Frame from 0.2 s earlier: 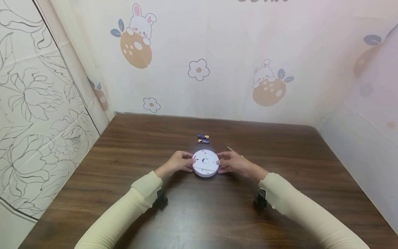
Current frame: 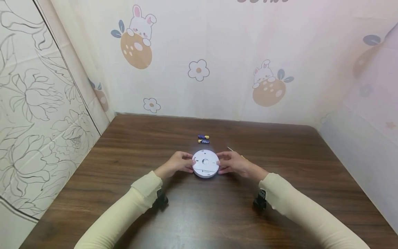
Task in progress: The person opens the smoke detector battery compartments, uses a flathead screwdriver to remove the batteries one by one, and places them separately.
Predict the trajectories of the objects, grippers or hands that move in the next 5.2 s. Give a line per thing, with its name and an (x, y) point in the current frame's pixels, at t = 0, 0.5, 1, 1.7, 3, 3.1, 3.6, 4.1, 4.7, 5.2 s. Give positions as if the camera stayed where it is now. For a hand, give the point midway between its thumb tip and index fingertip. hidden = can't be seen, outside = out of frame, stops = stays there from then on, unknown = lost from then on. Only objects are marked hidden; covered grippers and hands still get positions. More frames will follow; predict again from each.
round white smoke detector: (205, 164) (206, 161) (208, 159) (207, 156) (208, 151) (208, 152) (208, 152) (207, 153) (207, 156) (207, 157)
left hand: (201, 161) (202, 160) (204, 151) (205, 149) (206, 152) (206, 151) (208, 153) (207, 154) (208, 157) (208, 160)
right hand: (222, 160) (223, 157) (225, 148) (224, 150) (223, 149) (222, 149) (222, 152) (221, 154) (220, 156) (220, 157)

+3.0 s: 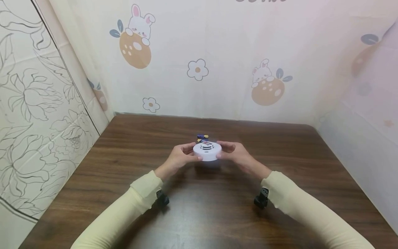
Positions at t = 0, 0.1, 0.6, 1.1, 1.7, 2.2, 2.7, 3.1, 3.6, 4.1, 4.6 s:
left hand: (205, 151) (205, 151) (207, 152) (207, 154) (207, 157) stops
right hand: (222, 149) (222, 149) (221, 151) (220, 153) (219, 156) stops

